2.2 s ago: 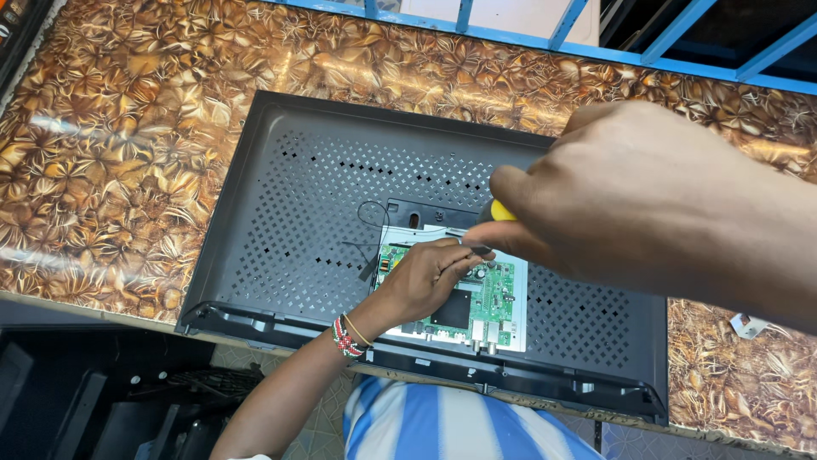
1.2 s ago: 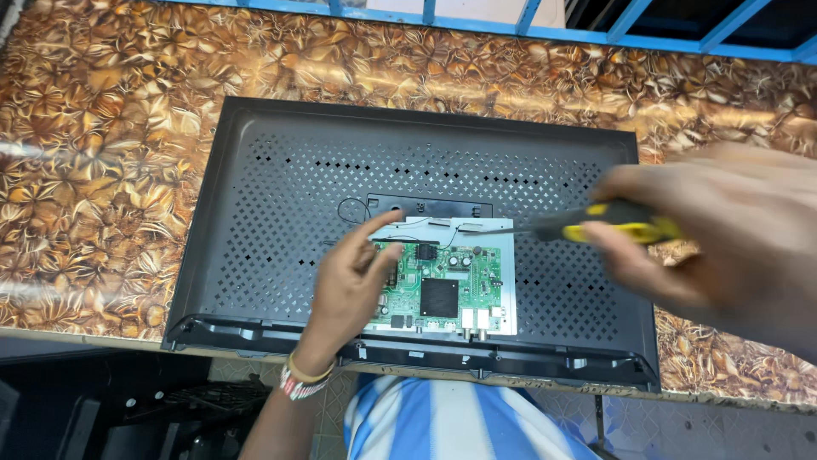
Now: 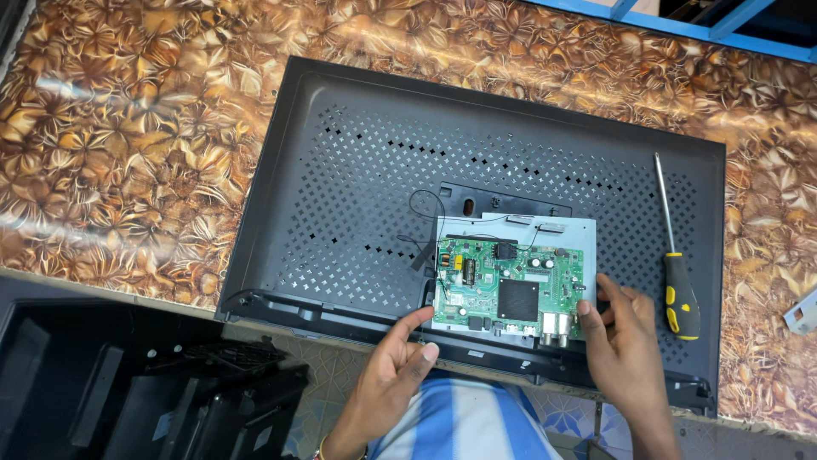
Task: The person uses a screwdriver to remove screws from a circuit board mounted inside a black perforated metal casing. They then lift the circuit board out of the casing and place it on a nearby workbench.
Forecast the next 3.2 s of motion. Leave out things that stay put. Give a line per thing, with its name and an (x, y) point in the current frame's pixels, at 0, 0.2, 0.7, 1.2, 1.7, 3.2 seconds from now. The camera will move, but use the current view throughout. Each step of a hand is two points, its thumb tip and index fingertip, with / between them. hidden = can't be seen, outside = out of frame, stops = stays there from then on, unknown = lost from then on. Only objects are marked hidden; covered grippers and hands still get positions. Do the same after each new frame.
green circuit board with square black heatsink on metal plate: (514, 279) (516, 283) (560, 333) outside outside outside
left hand: (432, 349)/(433, 309) (426, 347)/(435, 312) (437, 346)/(445, 340) (624, 425)/(618, 421) outside outside
right hand: (587, 305)/(602, 279) (590, 300)/(605, 285) (630, 364)/(647, 336) outside outside outside

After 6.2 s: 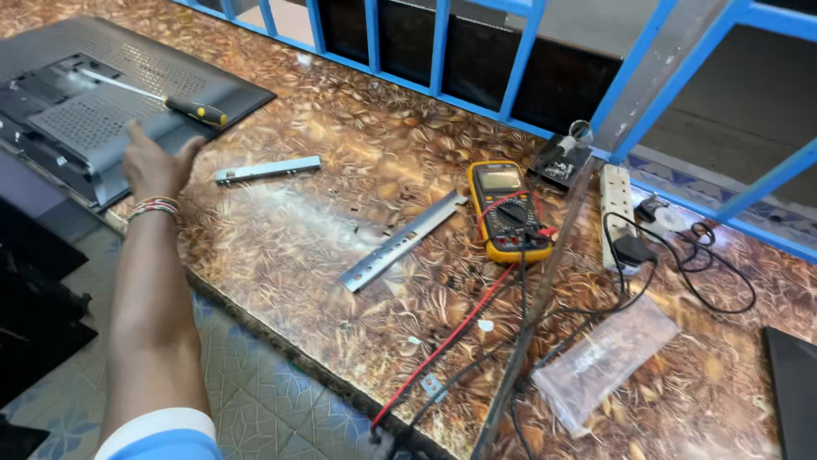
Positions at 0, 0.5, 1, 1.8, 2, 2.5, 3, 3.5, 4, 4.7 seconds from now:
black and yellow screwdriver: (174, 105) (215, 113) (531, 420) hidden hidden hidden outside outside outside outside
left hand: (197, 143)/(138, 122) (194, 119)/(192, 114) (545, 439)/(502, 459) outside outside outside outside outside outside unknown

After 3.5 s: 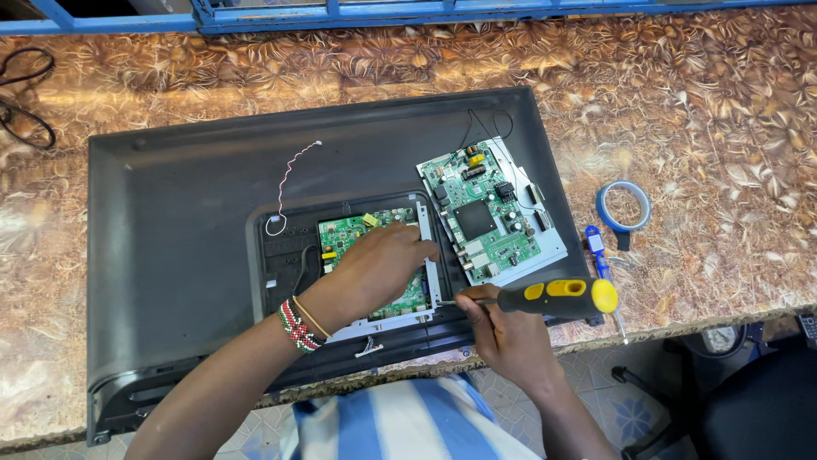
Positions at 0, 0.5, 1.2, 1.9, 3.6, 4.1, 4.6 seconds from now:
black and yellow screwdriver: (536, 298) (527, 305) (485, 310) (469, 303) hidden hidden (344, 287)
short metal bracket with port holes: (429, 253) (429, 253) (429, 253) (429, 253) (429, 253) (380, 287) (327, 324)
left hand: (401, 260)/(432, 260) (455, 298)/(478, 271) (454, 366)/(480, 312) (461, 321)/(472, 306) (227, 365)/(243, 387) (181, 393)/(212, 381) (238, 348)/(279, 342)
right hand: (465, 305)/(465, 300) (465, 312)/(459, 298) (469, 327)/(463, 319) (450, 322)/(440, 312) unknown

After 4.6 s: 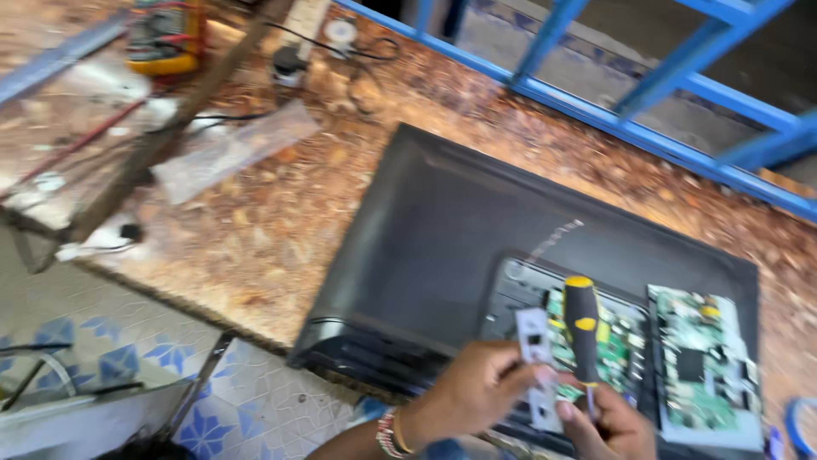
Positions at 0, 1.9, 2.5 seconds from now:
black and yellow screwdriver: (583, 348) outside outside
short metal bracket with port holes: (537, 368) (441, 288) (441, 288)
left hand: (551, 369)/(562, 377) outside/(642, 433) outside/(567, 425)
right hand: (560, 404)/(561, 379) (546, 440)/(532, 411) (521, 450)/(501, 396)

